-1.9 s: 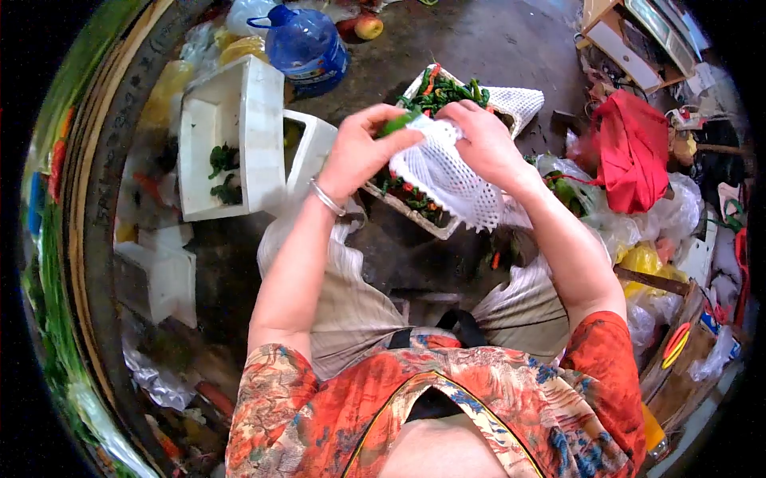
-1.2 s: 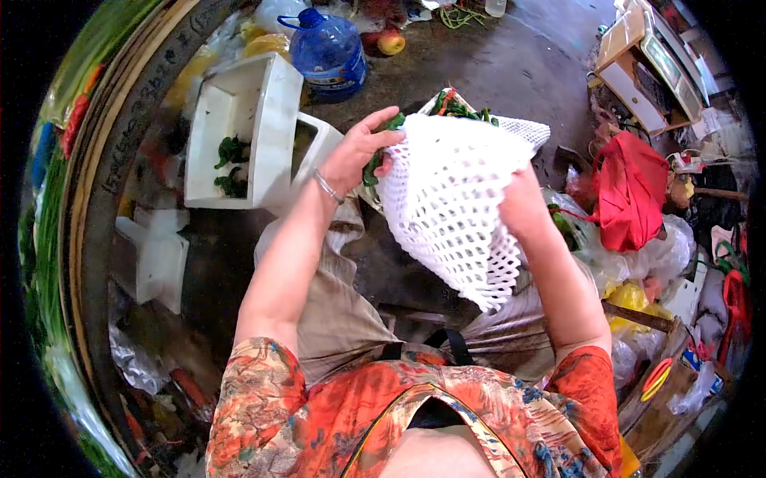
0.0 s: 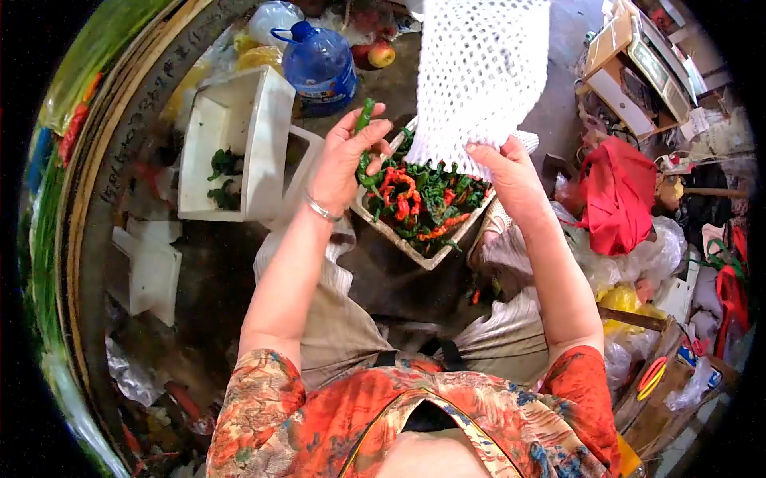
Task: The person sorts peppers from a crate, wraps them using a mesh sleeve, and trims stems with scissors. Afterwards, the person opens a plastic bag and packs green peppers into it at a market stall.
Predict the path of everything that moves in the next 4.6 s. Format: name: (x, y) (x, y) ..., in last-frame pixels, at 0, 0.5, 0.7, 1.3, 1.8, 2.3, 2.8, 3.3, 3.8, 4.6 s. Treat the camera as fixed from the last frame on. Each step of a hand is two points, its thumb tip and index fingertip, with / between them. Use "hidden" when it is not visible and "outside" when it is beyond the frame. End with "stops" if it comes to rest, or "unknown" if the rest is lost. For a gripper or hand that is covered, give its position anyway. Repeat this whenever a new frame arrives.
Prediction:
white foam mesh sleeve: (479, 78) (447, 97) (435, 97) (433, 109) (415, 96) (407, 92) (417, 93) (415, 91) (415, 97) (418, 106)
long green pepper: (363, 143) (390, 144) (385, 146) (398, 156) (377, 143) (383, 149) (394, 164) (397, 159) (389, 149) (395, 154)
left hand: (385, 125)/(387, 113) (421, 156)/(421, 139) (420, 162)/(420, 145) (432, 178)/(435, 163) (416, 159)/(412, 131) (413, 163)/(419, 142) (429, 170)/(426, 152) (433, 169)/(428, 150) (421, 162)/(419, 145) (429, 166)/(419, 149)
right hand: (473, 147)/(469, 129) (457, 163)/(452, 137) (459, 156)/(452, 135) (452, 160)/(441, 139) (451, 166)/(434, 148) (431, 178)/(424, 154) (451, 158)/(445, 142) (445, 166)/(442, 142) (437, 179)/(432, 158) (445, 163)/(443, 142)

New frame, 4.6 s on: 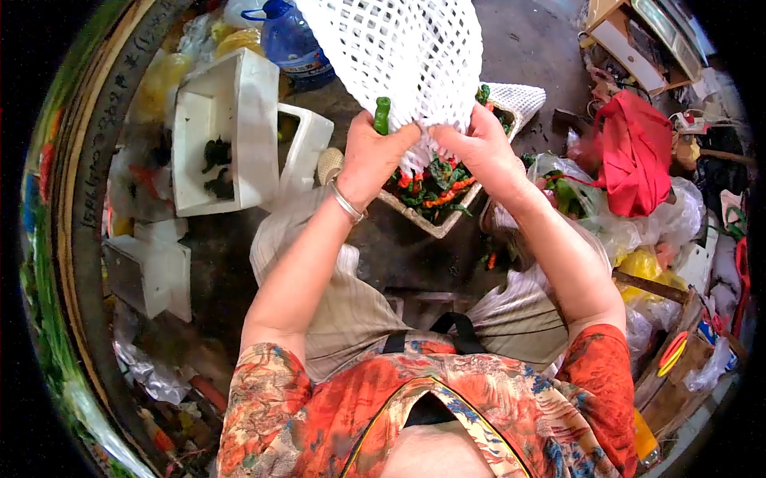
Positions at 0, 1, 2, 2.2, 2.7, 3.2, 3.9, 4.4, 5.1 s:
white foam mesh sleeve: (401, 62) (411, 67) (391, 61) (399, 58) (415, 67) (413, 68) (425, 72) (429, 73) (389, 67)
left hand: (421, 128)/(409, 110) (417, 133)/(408, 107) (400, 117)/(395, 105) (412, 122)/(404, 110) (422, 136)/(413, 116) (428, 138)/(421, 115) (416, 134)/(409, 118) (417, 130)/(412, 117) (417, 115)/(417, 98)
right hand: (439, 123)/(435, 100) (427, 130)/(419, 124) (426, 151)/(409, 134) (428, 142)/(420, 128) (433, 139)/(426, 128) (438, 127)/(435, 111) (429, 141)/(424, 121) (429, 142)/(425, 117) (428, 134)/(439, 88)

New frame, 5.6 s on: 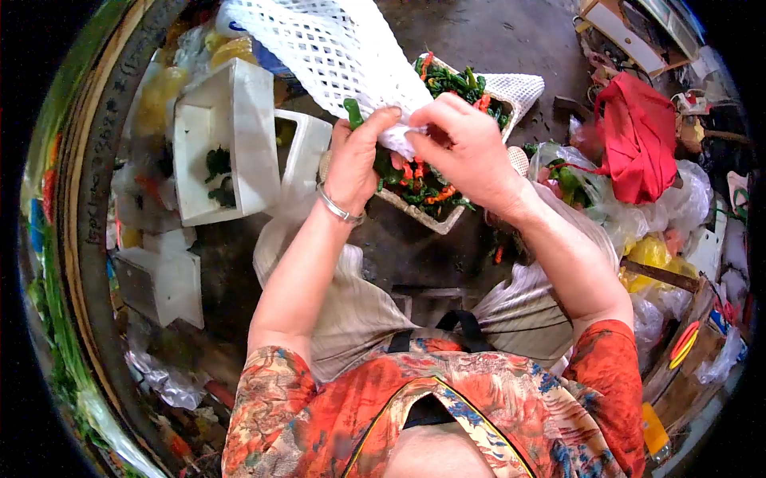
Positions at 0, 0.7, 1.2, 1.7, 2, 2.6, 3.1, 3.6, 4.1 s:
white foam mesh sleeve: (341, 60) (388, 63) (391, 67) (398, 66) (396, 73) (397, 80) (397, 80) (406, 81) (420, 76)
long green pepper: (354, 116) (376, 128) (363, 122) (372, 121) (365, 124) (371, 126) (367, 125) (371, 124) (391, 130)
left hand: (395, 112)/(400, 107) (422, 133)/(404, 101) (412, 121)/(402, 98) (404, 116)/(393, 93) (412, 121)/(400, 99) (420, 138)/(414, 105) (416, 136)/(404, 106) (419, 134)/(405, 109) (414, 127)/(401, 95)
right hand: (413, 144)/(420, 125) (434, 112)/(445, 83) (425, 123)/(429, 108) (421, 130)/(423, 111) (430, 113)/(429, 105) (431, 104)/(430, 97) (430, 134)/(424, 103) (434, 125)/(427, 105) (426, 128)/(421, 106)

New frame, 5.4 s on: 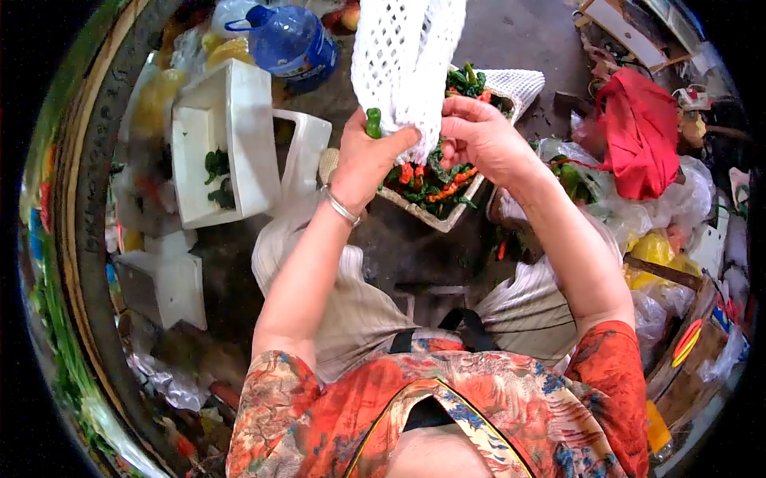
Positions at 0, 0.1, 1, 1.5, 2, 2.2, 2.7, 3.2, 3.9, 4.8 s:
white foam mesh sleeve: (403, 66) (397, 62) (393, 57) (421, 49) (375, 71) (360, 99) (368, 102) (382, 134) (376, 169) (384, 180)
long green pepper: (373, 124) (369, 125) (375, 155) (383, 139) (271, 129) (275, 130) (305, 122) (338, 173) hidden (385, 145)
left hand: (418, 132)/(405, 105) (416, 131)/(406, 107) (399, 132)/(404, 108) (421, 138)/(408, 111) (300, 91)/(280, 68) (289, 106)/(294, 90) (319, 119)/(318, 101) (352, 150)/(360, 131) (378, 163)/(389, 132) (390, 163)/(397, 131)
right hand: (437, 118)/(428, 120) (438, 118)/(429, 119) (429, 126)/(422, 130) (436, 126)/(431, 116) (460, 129)/(464, 114) (460, 132)/(461, 118) (463, 125)/(461, 108) (465, 132)/(460, 114) (463, 141)/(456, 126) (429, 150)/(416, 135)

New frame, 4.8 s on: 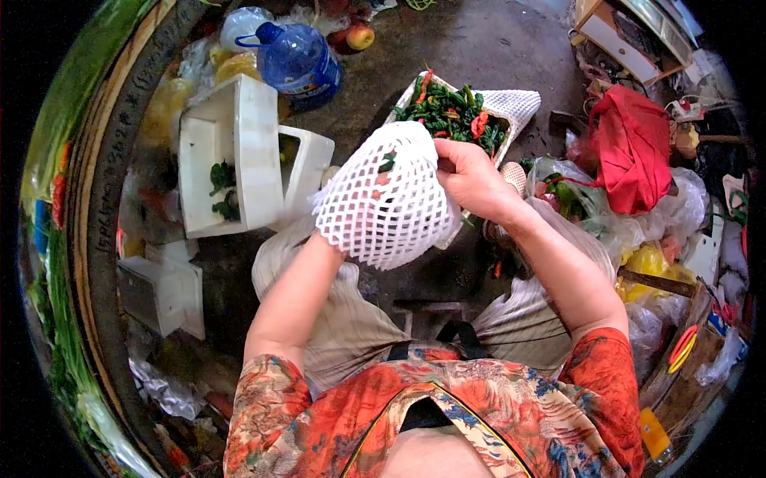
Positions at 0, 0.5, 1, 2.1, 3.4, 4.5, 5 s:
white foam mesh sleeve: (385, 197) (417, 243) (419, 227) (398, 95) (424, 100) (439, 122) (436, 123)
long green pepper: (387, 165) (389, 177) (391, 190) (335, 166) (324, 172) (387, 138) (366, 178)
left hand: (391, 181)/(398, 152) (447, 227)/(461, 203) (414, 209)/(427, 188) (342, 126)/(343, 111) (345, 126)/(341, 108) (421, 137)/(379, 104) (389, 154)/(382, 141)
right hand: (428, 170)/(416, 156) (410, 216)/(389, 169) (449, 213)/(435, 183) (448, 128)/(423, 113) (534, 83)/(528, 57) (460, 103)/(470, 88) (479, 109)/(476, 80)

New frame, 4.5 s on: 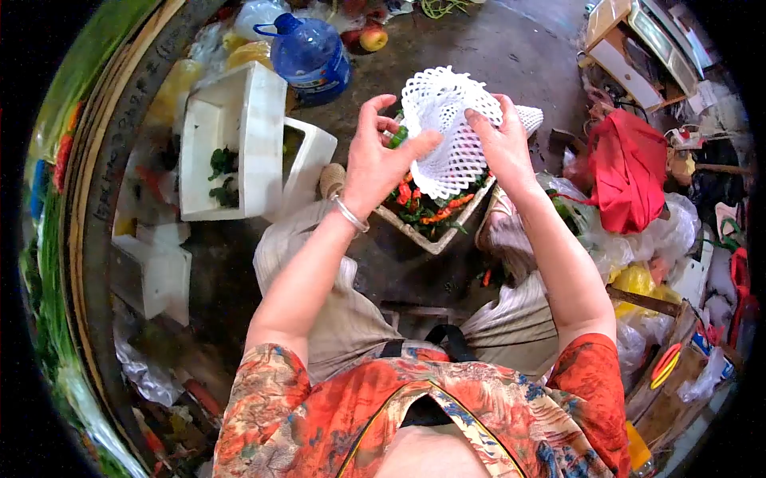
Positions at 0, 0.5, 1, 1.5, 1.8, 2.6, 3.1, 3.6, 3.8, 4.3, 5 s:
white foam mesh sleeve: (446, 129) (443, 130) (408, 127) (433, 133) (416, 124) (422, 134) (476, 50) (459, 59) (479, 67) (476, 75) (490, 80)
long green pepper: (397, 139) (371, 176) (331, 158) (346, 181) (344, 169) (356, 169) (328, 139) (355, 133) (362, 131) (380, 112) (384, 110)
left hand: (431, 140)/(393, 105) (396, 154)/(390, 141) (337, 124)/(339, 100) (358, 135)/(371, 132) (347, 131)/(348, 111) (359, 142)/(369, 113) (324, 116)/(330, 88) (359, 120)/(366, 106) (365, 118)/(372, 107) (383, 103)/(392, 93) (389, 103)/(397, 95)
right hand: (470, 112)/(480, 100) (487, 120)/(486, 92) (475, 126)/(465, 118) (506, 104)/(482, 103) (498, 109)/(478, 106) (488, 108)/(465, 106) (522, 36)/(503, 31) (491, 63)/(486, 63) (495, 93)/(494, 93) (506, 92)/(511, 75) (486, 107)/(487, 93)

